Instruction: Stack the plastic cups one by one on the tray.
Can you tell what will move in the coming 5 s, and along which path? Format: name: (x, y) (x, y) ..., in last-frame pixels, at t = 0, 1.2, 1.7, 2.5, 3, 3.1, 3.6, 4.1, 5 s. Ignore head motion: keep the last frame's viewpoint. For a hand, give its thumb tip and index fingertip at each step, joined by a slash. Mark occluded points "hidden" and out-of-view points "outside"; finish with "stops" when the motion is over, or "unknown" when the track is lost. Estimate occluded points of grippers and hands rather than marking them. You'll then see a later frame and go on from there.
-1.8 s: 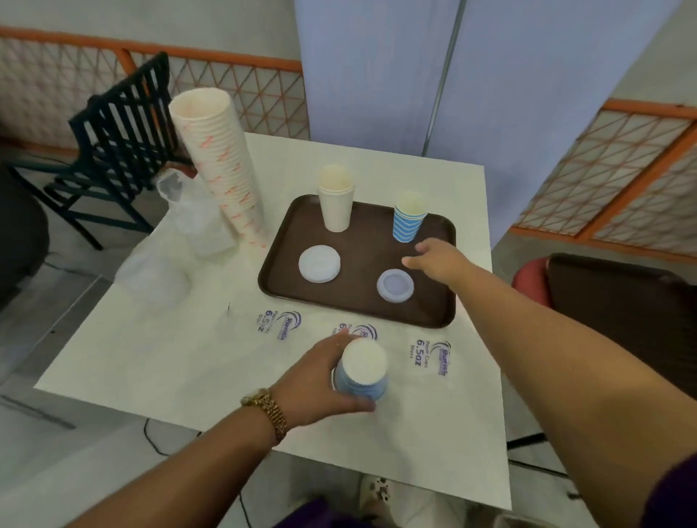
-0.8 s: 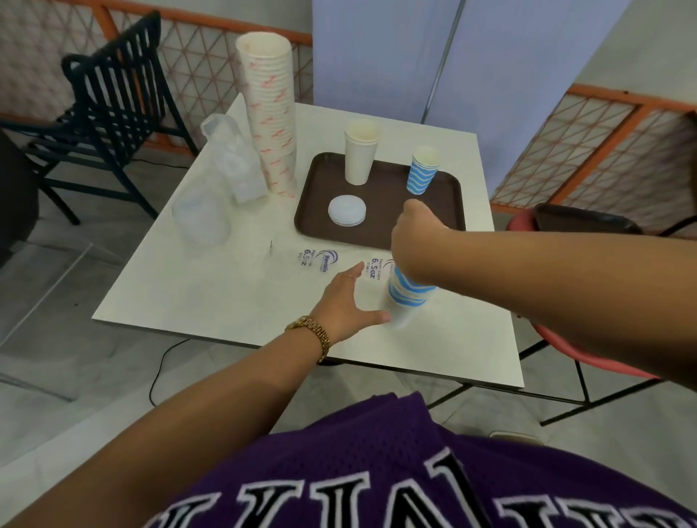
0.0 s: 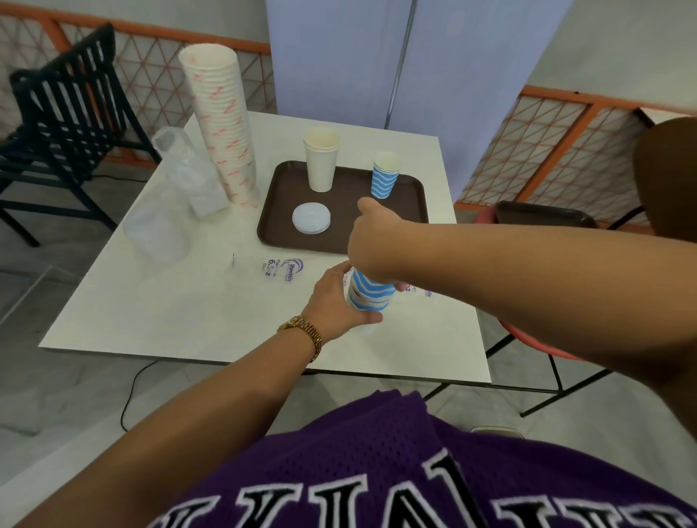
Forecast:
blue wavy-striped paper cup: (372, 284) (430, 172) (402, 135) (386, 168) stops
blue wavy-striped paper cup: hidden (379, 276) (379, 276) (379, 276) (385, 265) (386, 262) (388, 253) (424, 201) (399, 140)
left hand: (381, 313)/(351, 263) (396, 297)/(376, 259) (405, 294)/(377, 257) (385, 306)/(349, 251) (353, 310)/(320, 258) (349, 310)/(317, 258) (365, 308)/(335, 254) (397, 290)/(379, 254) (391, 286)/(376, 247)
right hand: (381, 279)/(374, 260) (415, 192)/(424, 172) (383, 151)/(408, 136) (366, 205)/(368, 194) (375, 303)/(368, 278) (377, 299)/(367, 278) (402, 244)/(390, 226) (423, 227)/(420, 189) (384, 155)/(403, 142)

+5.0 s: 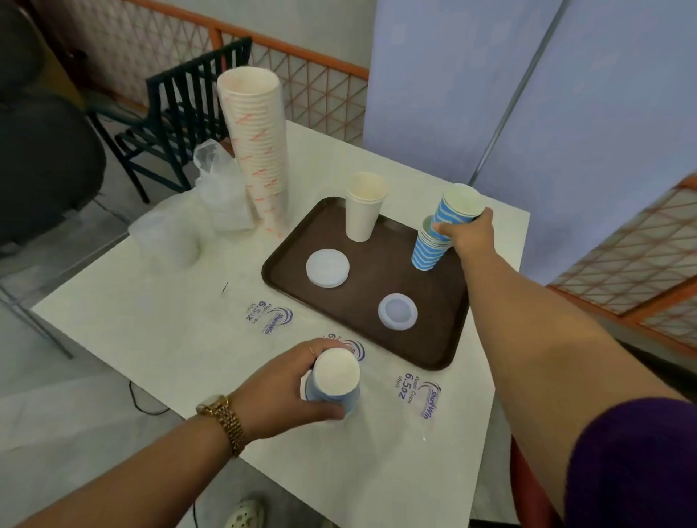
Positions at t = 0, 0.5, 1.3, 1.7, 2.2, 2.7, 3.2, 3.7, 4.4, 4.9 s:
blue wavy-striped paper cup: (455, 212) (433, 236) (433, 236) (433, 236) (433, 236) (433, 236) (433, 236) hidden hidden hidden
blue wavy-striped paper cup: (334, 377) (334, 377) (358, 361) (322, 390) (411, 339) (468, 248) (453, 195) (435, 232) stops
blue wavy-striped paper cup: hidden hidden hidden hidden (336, 378) (336, 378) (336, 378) (336, 378) (321, 393) (356, 362)
left hand: (343, 409)/(347, 348) (344, 411)/(344, 349) (281, 410)/(285, 339) (282, 407)/(287, 339) (334, 428)/(334, 340) (346, 411)/(346, 356) (347, 408)/(348, 348) (346, 406)/(348, 347) (301, 422)/(298, 340) (274, 424)/(273, 343)
right hand: (429, 225)/(464, 214) (405, 277)/(420, 275) (325, 403)/(330, 362) (323, 374)/(328, 349) (425, 392)/(425, 323) (429, 269)/(469, 242) (427, 214)/(467, 199) (422, 276)/(479, 272) (316, 426)/(333, 354) (329, 396)/(334, 366)

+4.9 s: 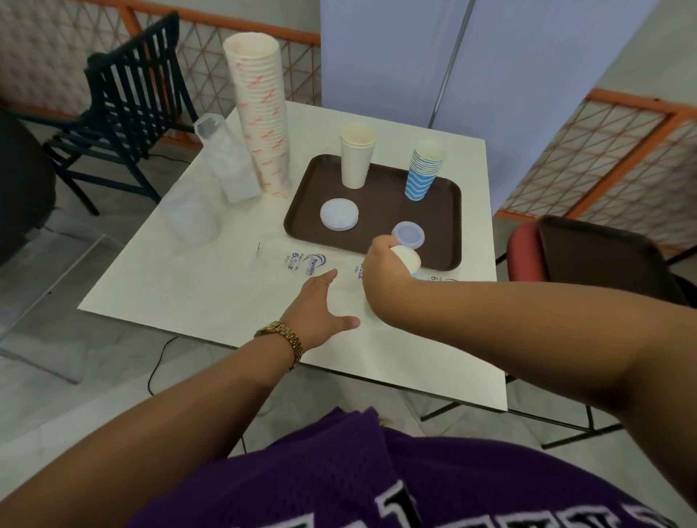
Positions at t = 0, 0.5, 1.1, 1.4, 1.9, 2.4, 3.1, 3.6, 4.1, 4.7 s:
blue wavy-striped paper cup: (403, 265) (394, 274) (448, 220) (457, 167) (443, 125) (428, 156) stops
blue wavy-striped paper cup: hidden hidden (397, 275) (397, 275) (397, 275) (397, 275) (403, 264) (392, 285) (451, 226) (461, 139)
left hand: (361, 319)/(334, 267) (376, 313)/(350, 262) (416, 294)/(395, 254) (417, 287)/(398, 253) (412, 289)/(401, 250) (412, 292)/(396, 254) (371, 307)/(343, 261) (363, 311)/(343, 264) (416, 306)/(396, 254) (410, 290)/(405, 251)
right hand: (394, 290)/(388, 271) (401, 255)/(396, 239) (439, 238)/(445, 210) (444, 185)/(465, 159) (426, 138)/(454, 122) (423, 178)/(455, 172) (388, 295)/(376, 264) (399, 268)/(395, 259) (455, 249)/(461, 221) (436, 152)/(461, 141)

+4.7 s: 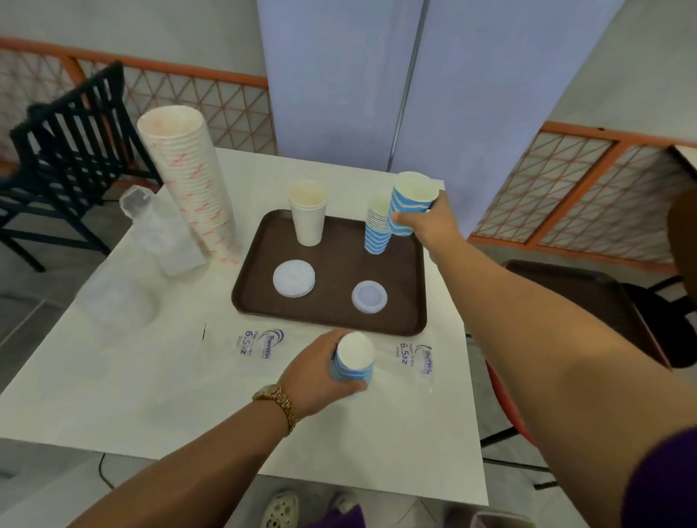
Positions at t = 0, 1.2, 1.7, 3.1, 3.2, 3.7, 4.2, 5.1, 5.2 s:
blue wavy-striped paper cup: (411, 202) (382, 211) (382, 211) (382, 211) (382, 211) (382, 211) hidden hidden hidden
blue wavy-striped paper cup: (353, 358) (353, 358) (339, 376) (416, 234) (418, 219) (394, 179) (378, 210) stops
blue wavy-striped paper cup: hidden hidden hidden (350, 336) (350, 336) (350, 336) (350, 336) (339, 354) (340, 347)
left hand: (366, 383)/(358, 336) (366, 384)/(356, 335) (332, 391)/(316, 328) (359, 363)/(351, 315) (360, 361)/(351, 314) (360, 359)/(353, 318) (362, 359)/(353, 313) (313, 378)/(287, 323) (317, 378)/(290, 321)
right hand: (385, 220)/(412, 202) (340, 295)/(340, 282) (341, 377)/(329, 343) (402, 247)/(425, 229) (397, 238)/(424, 218) (371, 190)/(405, 178) (380, 250)/(393, 242) (342, 351)/(340, 332) (340, 337)/(341, 326)

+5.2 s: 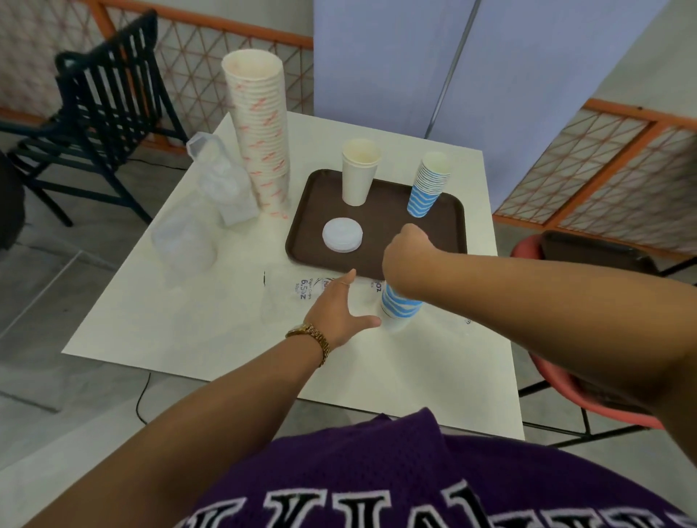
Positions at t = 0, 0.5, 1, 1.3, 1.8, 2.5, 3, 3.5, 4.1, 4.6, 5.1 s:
blue wavy-striped paper cup: (403, 292) (453, 232) (461, 164) (455, 136) (437, 166) (437, 166) (437, 166) (437, 166) (437, 166) hidden hidden
blue wavy-striped paper cup: hidden (409, 287) (409, 287) (409, 287) (409, 287) (414, 280) (430, 262) (456, 230) (461, 141) (439, 164) (439, 164)
blue wavy-striped paper cup: hidden hidden hidden hidden hidden hidden hidden (419, 285) (419, 285) (419, 285) (406, 295)
left hand: (380, 319)/(351, 269) (414, 315)/(386, 260) (424, 305)/(408, 270) (420, 306)/(408, 272) (425, 308)/(408, 270) (380, 311)/(353, 268) (387, 316)/(362, 269) (436, 313)/(413, 269) (433, 309)/(417, 272) (433, 308)/(416, 272) (416, 317)/(395, 274)
right hand: (404, 283)/(402, 274) (458, 261)/(452, 226) (436, 178)/(462, 164) (431, 149)/(462, 140) (436, 199)/(453, 192) (407, 307)/(399, 280) (420, 282)/(413, 263) (452, 258)/(458, 215) (436, 149)/(469, 139) (435, 169)/(471, 165) (418, 301)/(399, 261)

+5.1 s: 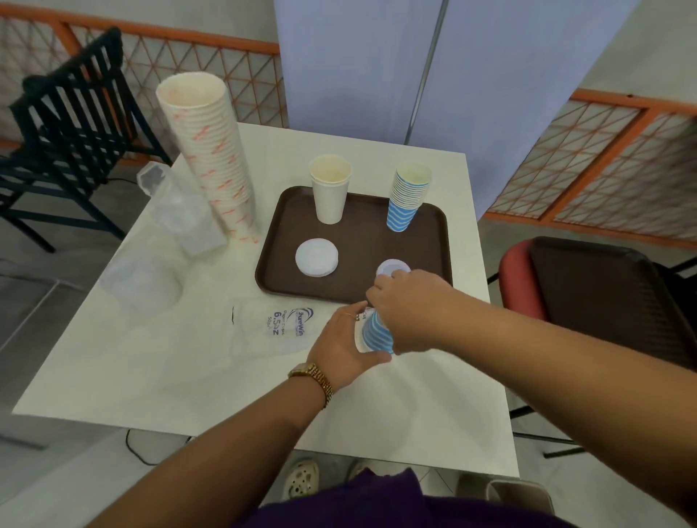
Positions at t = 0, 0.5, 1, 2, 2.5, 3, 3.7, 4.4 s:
blue wavy-striped paper cup: (378, 332) (396, 310) (414, 269) (423, 153) (409, 178) stops
blue wavy-striped paper cup: hidden hidden (388, 324) (388, 324) (388, 324) (397, 310) (404, 294) (433, 192)
left hand: (392, 354)/(368, 304) (381, 361)/(355, 308) (400, 354)/(373, 300) (406, 343)/(389, 305) (408, 347)/(386, 300) (358, 360)/(323, 307) (377, 352)/(345, 295) (412, 337)/(395, 298)
right hand: (389, 341)/(369, 294) (377, 336)/(374, 311) (436, 286)/(424, 244) (401, 166)/(438, 152) (394, 250)/(400, 241) (376, 347)/(371, 317) (438, 313)/(427, 280) (413, 204)/(434, 186)

